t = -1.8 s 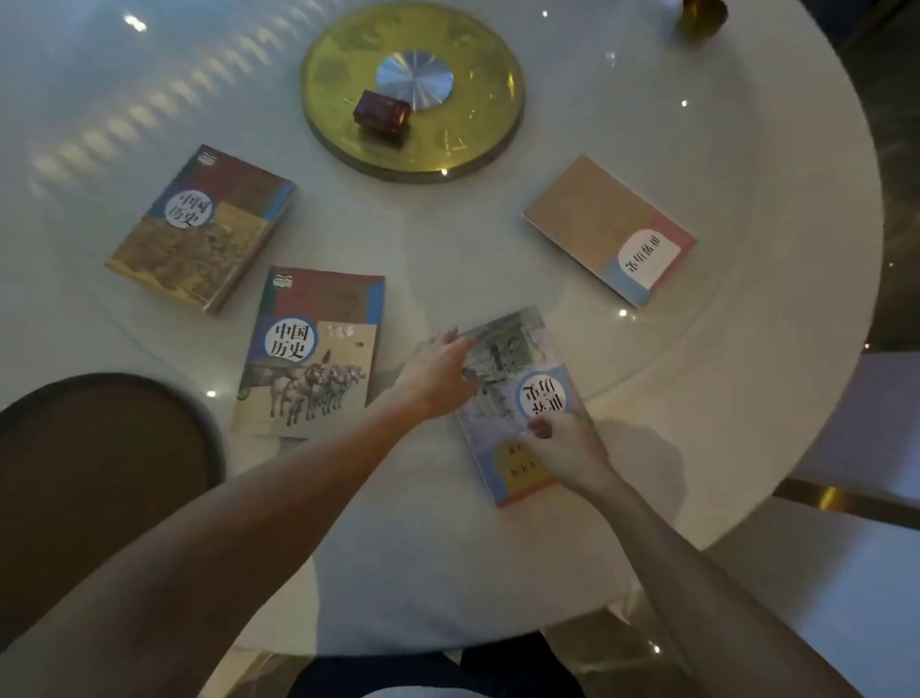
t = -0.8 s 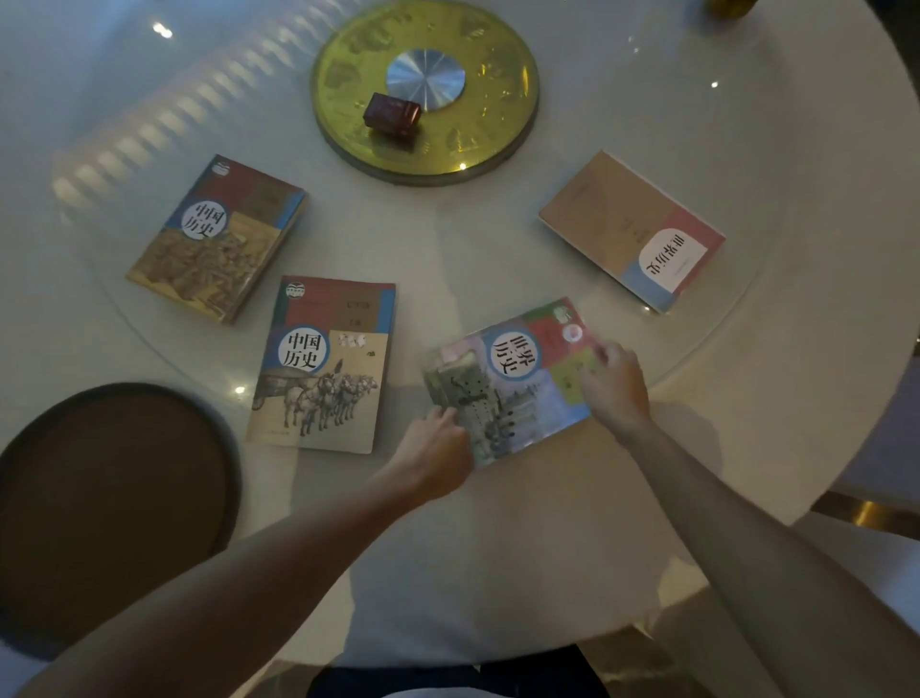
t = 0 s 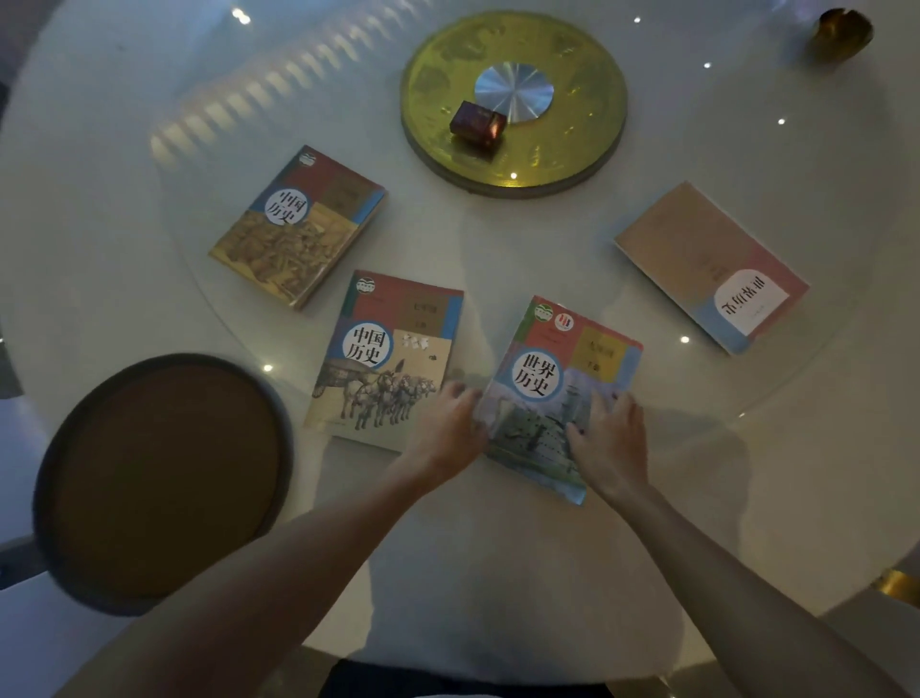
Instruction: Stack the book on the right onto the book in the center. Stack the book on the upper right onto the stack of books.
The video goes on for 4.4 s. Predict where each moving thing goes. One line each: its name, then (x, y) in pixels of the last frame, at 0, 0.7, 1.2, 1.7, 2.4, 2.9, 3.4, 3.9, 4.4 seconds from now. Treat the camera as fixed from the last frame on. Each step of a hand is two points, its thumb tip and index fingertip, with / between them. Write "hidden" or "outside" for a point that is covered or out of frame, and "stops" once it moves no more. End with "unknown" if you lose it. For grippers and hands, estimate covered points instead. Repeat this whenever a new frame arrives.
World History textbook with lavender illustrated cover: (556, 399) (594, 379) (594, 379) (594, 379) hidden hidden hidden hidden hidden
Chinese History textbook with horse chariot cover: (388, 360) (395, 364) (397, 355) (529, 375) (553, 395) stops
World History book with plain tan cover: (710, 268) (710, 268) (710, 268) (710, 268) (710, 268) (710, 268) (716, 268) (704, 292) (683, 270)
left hand: (483, 421)/(479, 397) (347, 388)/(328, 383) (351, 354)/(374, 350) (481, 366)/(487, 361) (496, 380)/(493, 385) (629, 305)/(616, 286) (662, 258)/(631, 231) (653, 262)/(645, 261) (666, 287)/(656, 273)
right hand: (571, 429)/(596, 399) (421, 395)/(425, 399) (439, 376)/(434, 389) (568, 400)/(566, 392) (601, 430)/(602, 438) (727, 361)/(731, 367) (749, 341)/(751, 336) (748, 353)/(751, 351) (725, 320)/(720, 312)

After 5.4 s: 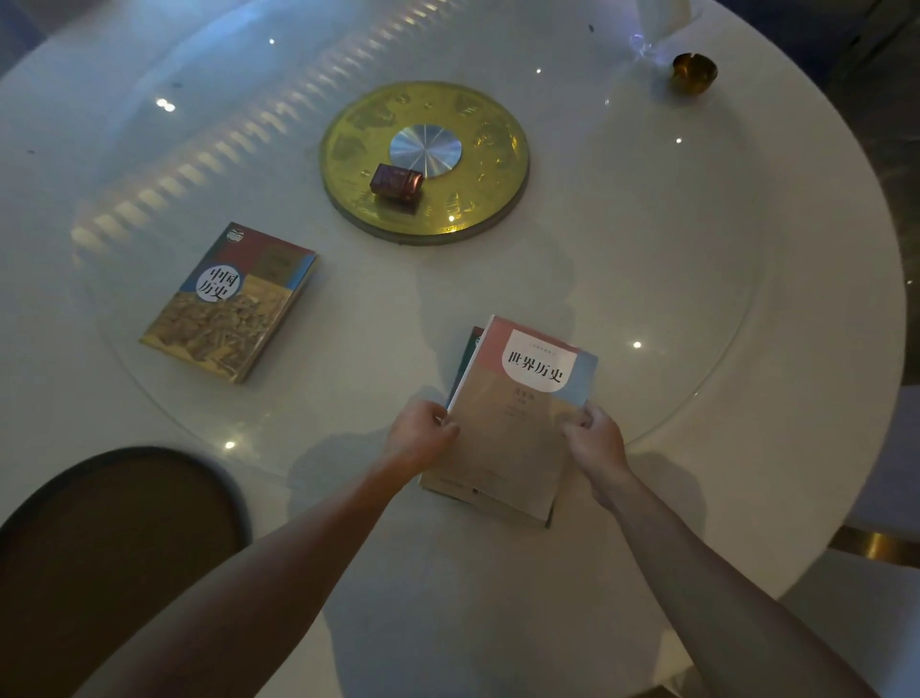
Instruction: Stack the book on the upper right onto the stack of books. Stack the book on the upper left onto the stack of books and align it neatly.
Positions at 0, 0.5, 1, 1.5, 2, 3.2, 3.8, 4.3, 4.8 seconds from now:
World History book with plain tan cover: (512, 417) (503, 426) (482, 418) (431, 406) (433, 406) (438, 401) (438, 401) (438, 401) hidden
Chinese History textbook with golden illustrated cover: (231, 301) (231, 301) (231, 301) (231, 301) (231, 301) (278, 362) (321, 378) (424, 390) (443, 402)
left hand: (452, 425)/(451, 424) (448, 440)/(441, 439) (434, 435)/(434, 448) (383, 430)/(387, 415) (369, 422)/(370, 413) (272, 414)/(264, 432) (259, 419)/(241, 401) (357, 411)/(355, 411) (385, 438)/(392, 436)
right hand: (565, 428)/(557, 410) (551, 444)/(543, 426) (523, 420)/(515, 414) (460, 406)/(473, 399) (461, 403)/(490, 394) (283, 384)/(281, 404) (323, 397)/(321, 387) (444, 408)/(442, 398) (476, 417)/(488, 412)

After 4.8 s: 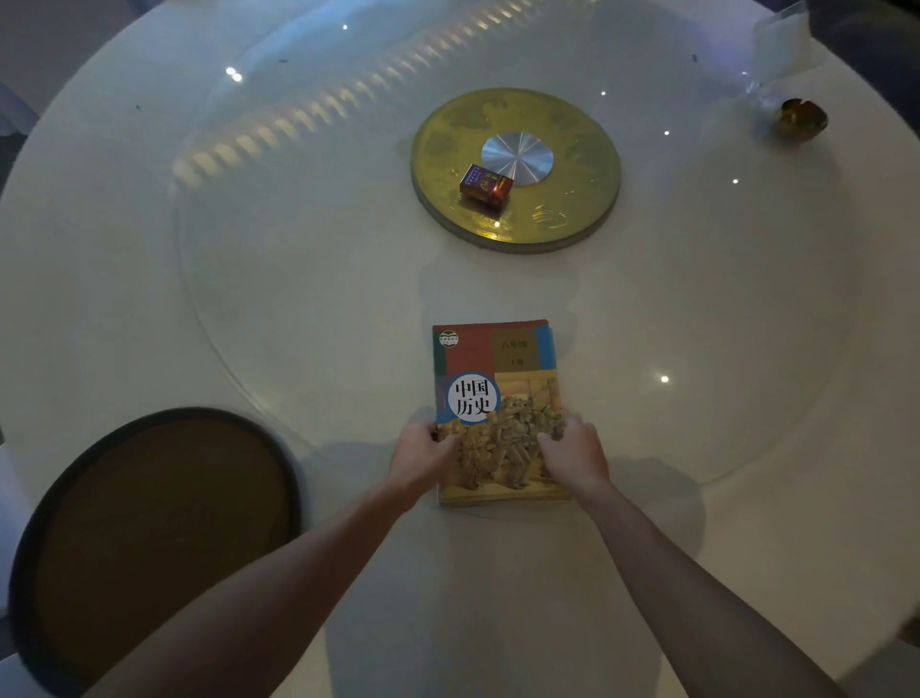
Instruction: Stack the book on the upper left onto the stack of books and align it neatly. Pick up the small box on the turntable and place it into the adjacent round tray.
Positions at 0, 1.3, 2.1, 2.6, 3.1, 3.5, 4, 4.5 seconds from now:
Chinese History textbook with golden illustrated cover: (500, 412) (535, 434) (529, 437) (533, 440) (535, 441) (535, 443) (534, 443) (542, 421)
left hand: (452, 440)/(457, 439) (498, 427)/(495, 428) (540, 369)/(530, 357) (540, 371)/(530, 356) (485, 372)/(465, 334) (480, 396)/(460, 355) (493, 352)/(487, 333) (483, 236)/(476, 197)
right hand: (544, 434)/(553, 431) (581, 443)/(569, 441) (553, 555)/(553, 543) (545, 524)/(537, 515) (579, 388)/(598, 370) (547, 397)/(571, 377) (560, 352)/(573, 345) (520, 240)/(518, 202)

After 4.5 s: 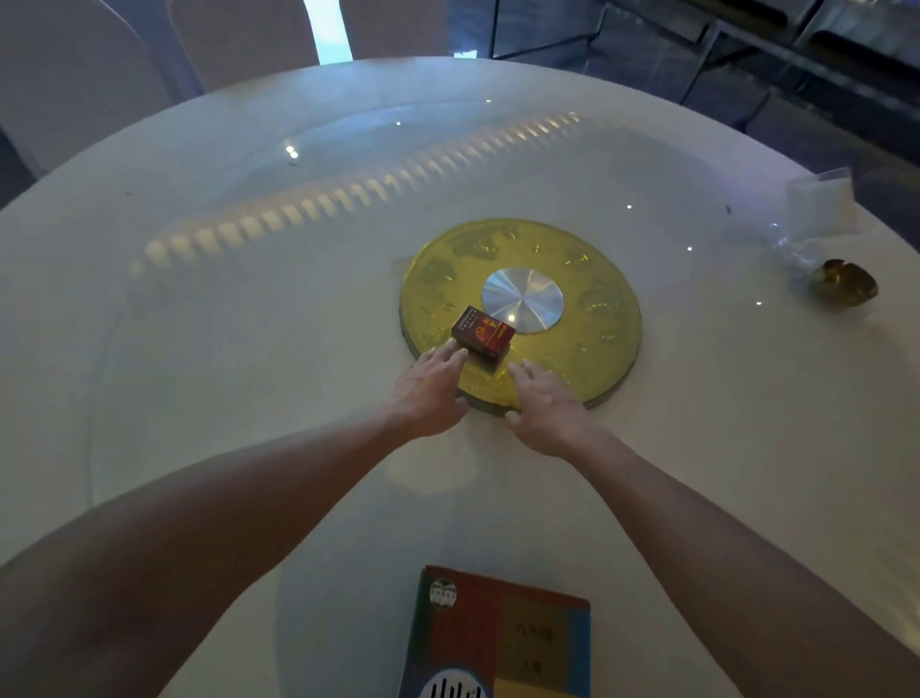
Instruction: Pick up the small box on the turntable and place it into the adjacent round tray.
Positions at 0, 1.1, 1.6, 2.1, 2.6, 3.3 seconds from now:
small shiny red box: (483, 332) (472, 454) (408, 544) outside outside outside
left hand: (462, 400)/(461, 348) (463, 472)/(458, 433) (399, 591)/(381, 531) outside outside outside
right hand: (508, 412)/(512, 361) (489, 479)/(494, 442) (435, 579)/(427, 500) outside/(207, 688) outside outside

